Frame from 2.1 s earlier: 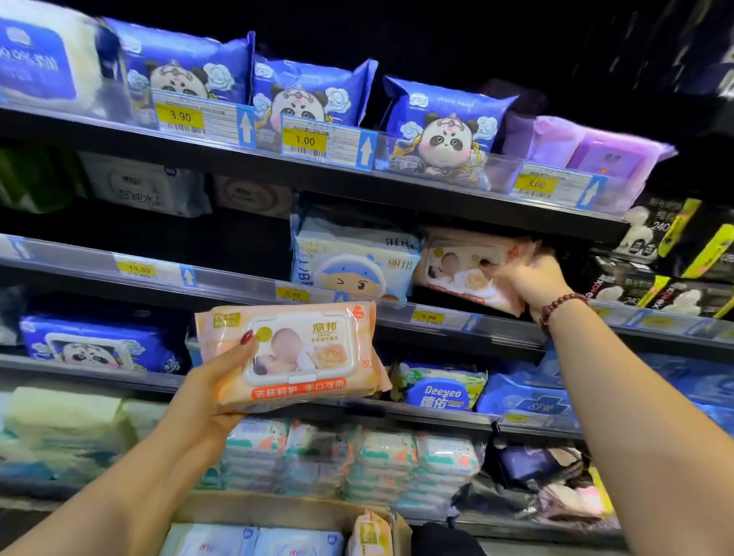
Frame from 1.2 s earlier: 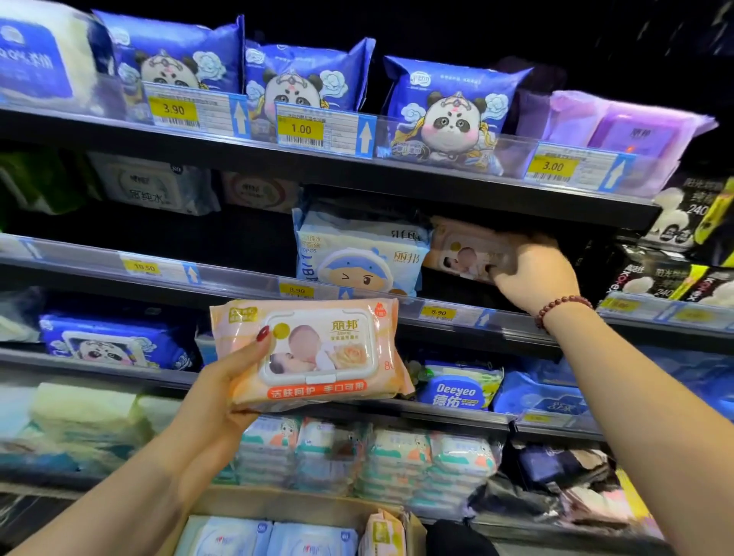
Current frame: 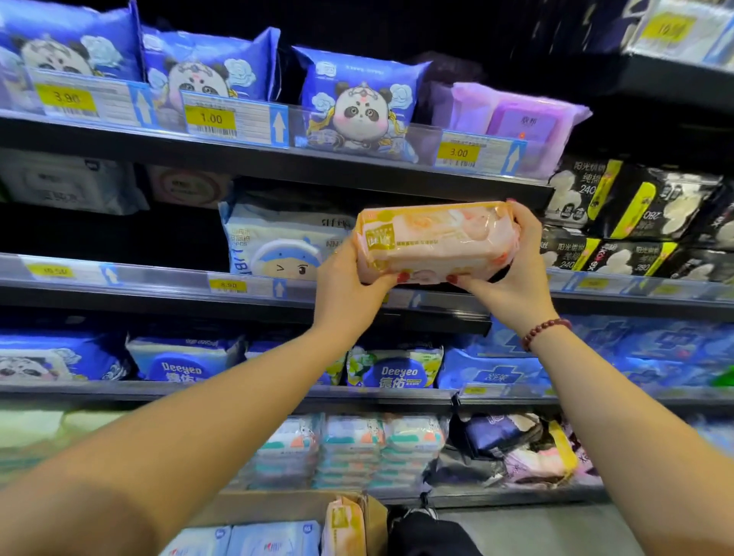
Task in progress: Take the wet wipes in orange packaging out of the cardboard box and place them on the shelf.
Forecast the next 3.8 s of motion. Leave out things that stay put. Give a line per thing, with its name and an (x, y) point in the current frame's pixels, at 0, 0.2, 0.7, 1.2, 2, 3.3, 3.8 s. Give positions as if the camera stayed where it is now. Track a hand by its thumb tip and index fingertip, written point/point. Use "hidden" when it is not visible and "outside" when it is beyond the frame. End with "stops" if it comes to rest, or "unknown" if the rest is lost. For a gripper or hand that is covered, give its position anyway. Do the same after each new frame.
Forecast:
orange baby wipes pack: (436, 243) (440, 266) (431, 258) (427, 254) (422, 264) hidden hidden
orange baby wipes pack: (344, 528) (344, 528) (344, 528) (344, 528) (344, 528) outside outside
left hand: (398, 272)/(378, 234) (412, 267)/(384, 227) (380, 269)/(388, 226) (392, 266)/(387, 237) (256, 465)/(260, 417) outside outside/(198, 517)
right hand: (457, 281)/(505, 211) (469, 273)/(496, 230) (446, 269)/(467, 242) (455, 268)/(473, 247) (329, 463)/(338, 409) outside/(343, 528) outside

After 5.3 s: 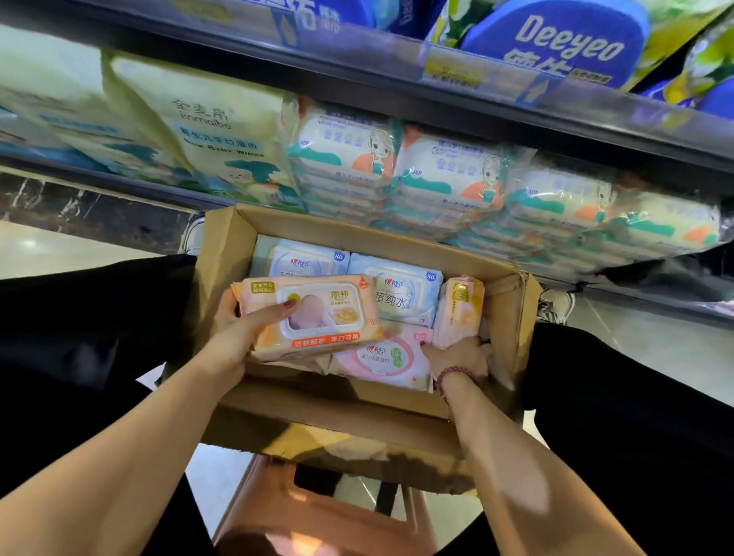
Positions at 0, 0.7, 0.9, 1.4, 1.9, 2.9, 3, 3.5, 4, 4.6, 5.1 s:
orange baby wipes pack: (310, 315) (318, 315) (317, 311) (305, 312) (282, 317) (301, 320) (302, 318) (241, 329) hidden hidden hidden
orange baby wipes pack: (459, 315) (458, 318) (458, 316) (463, 354) (410, 342) (424, 334) (428, 340) (567, 446) hidden hidden hidden
left hand: (294, 308)/(269, 283) (300, 310)/(278, 285) (298, 307)/(277, 280) (289, 304)/(255, 278) (267, 311)/(235, 293) (288, 311)/(258, 286) (287, 310)/(255, 284) (213, 291)/(196, 206) unknown
right hand: (427, 341)/(462, 352) (423, 352)/(459, 350) (426, 347)/(460, 350) (439, 352)/(463, 346) (416, 343)/(425, 353) (402, 330)/(420, 330) (401, 322)/(421, 318) (490, 356)/(517, 319) unknown

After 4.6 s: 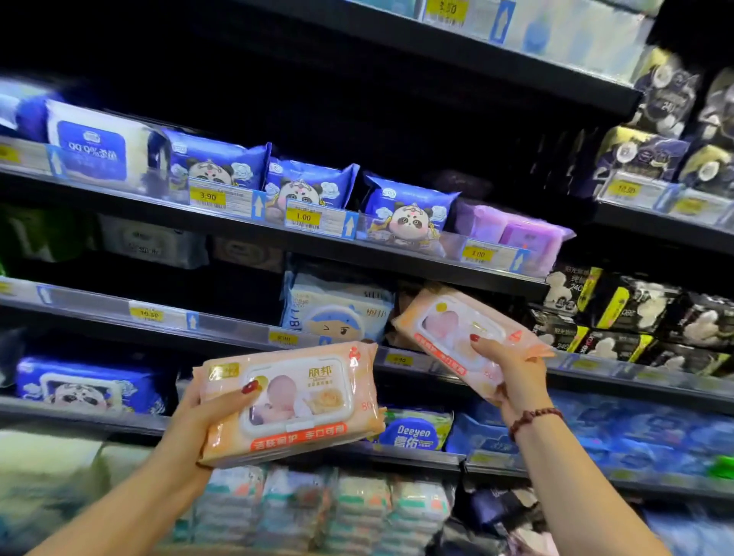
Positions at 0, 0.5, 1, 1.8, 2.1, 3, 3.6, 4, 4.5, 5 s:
orange baby wipes pack: (290, 404) (293, 412) (300, 407) (344, 379) (414, 348) (453, 328) (455, 338) stops
orange baby wipes pack: (470, 340) (446, 325) (436, 325) (452, 307) stops
left hand: (258, 402)/(253, 371) (273, 411)/(257, 374) (270, 394)/(258, 366) (325, 377)/(302, 343) (397, 338)/(361, 315) (435, 324)/(408, 295) (425, 339)/(421, 306) (426, 344)/(423, 313) (387, 372)/(392, 341) (253, 515)/(262, 462)
right hand: (471, 342)/(485, 329) (450, 332)/(473, 317) (447, 334)/(470, 333) (434, 333)/(432, 336) (440, 373)/(437, 344) (463, 348)/(485, 318) (465, 339)/(476, 334) (476, 324)/(486, 333) (459, 364)/(485, 349) (320, 492)/(335, 446)

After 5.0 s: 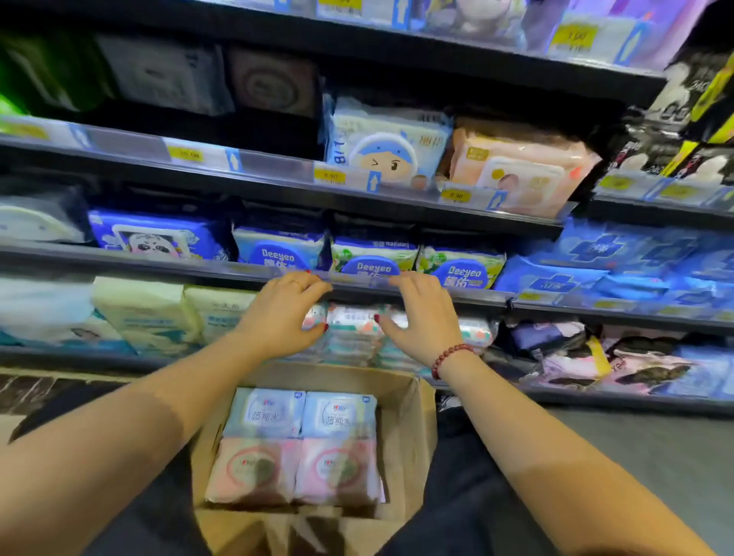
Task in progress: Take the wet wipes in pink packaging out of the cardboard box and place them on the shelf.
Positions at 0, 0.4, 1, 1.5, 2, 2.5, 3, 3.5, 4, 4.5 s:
pink wet wipes pack: (252, 470) (252, 470) (256, 454) (257, 459) (259, 462) (273, 463) (273, 461) (273, 466) (271, 470) (271, 460)
pink wet wipes pack: (338, 470) (338, 470) (328, 456) (333, 464) (337, 472) (350, 473) (350, 468) (348, 465) (348, 460) (347, 456)
left hand: (322, 332)/(323, 294) (270, 397)/(256, 363) (260, 450)/(237, 437) (252, 474)/(238, 447) (271, 463)/(238, 445) (255, 466)/(227, 451) (272, 450)/(244, 465) (270, 469)/(241, 460) (270, 473)/(258, 457) (270, 461)/(256, 450)
right hand: (379, 315)/(390, 280) (332, 389)/(341, 358) (347, 448)/(356, 424) (349, 480)/(368, 450) (340, 479)/(363, 470) (355, 473)/(359, 472) (356, 463)/(375, 454) (349, 465)/(362, 453) (348, 464)/(353, 456) (344, 460)/(350, 449)

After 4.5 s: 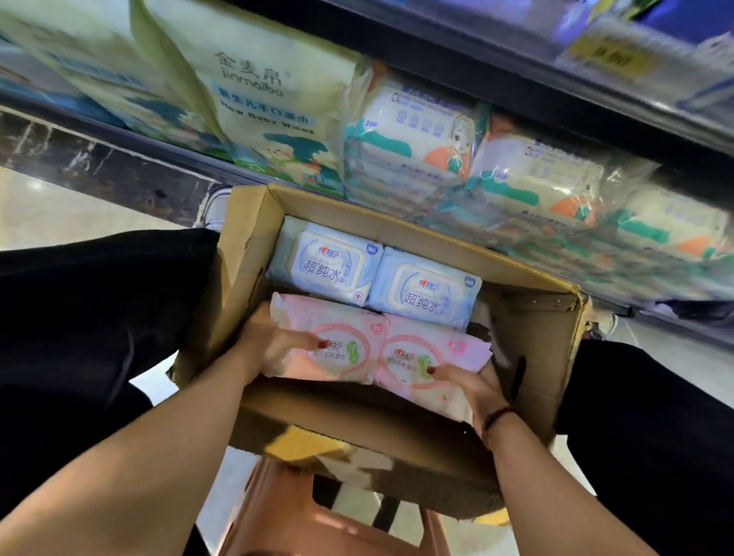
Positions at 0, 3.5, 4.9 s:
pink wet wipes pack: (327, 342) outside hidden

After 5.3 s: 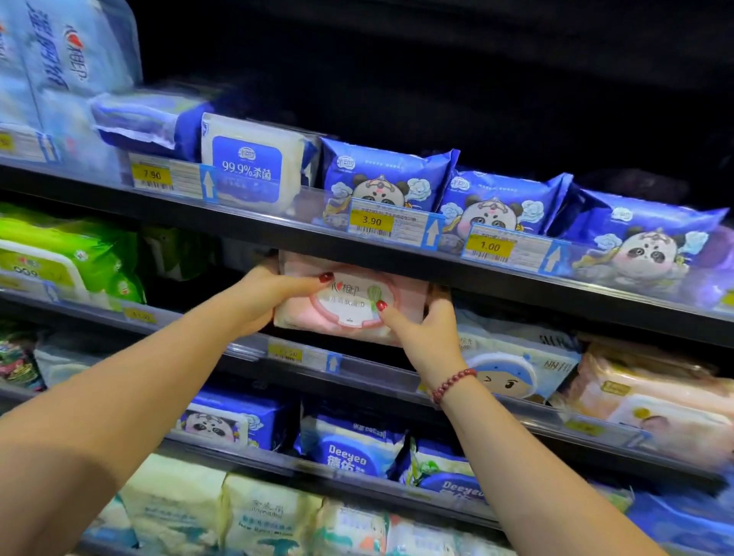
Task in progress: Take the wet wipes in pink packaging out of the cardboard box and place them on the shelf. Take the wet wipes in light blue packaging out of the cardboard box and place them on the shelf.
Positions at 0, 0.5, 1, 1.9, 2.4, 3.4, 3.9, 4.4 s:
pink wet wipes pack: (350, 298) (356, 316) (365, 312) (365, 312) hidden hidden hidden hidden
left hand: (326, 288)/(323, 272) (337, 330)/(316, 293) (332, 402)/(325, 332) outside outside outside outside outside
right hand: (378, 304)/(405, 301) (389, 348)/(414, 306) (421, 404)/(434, 345) outside outside outside outside outside

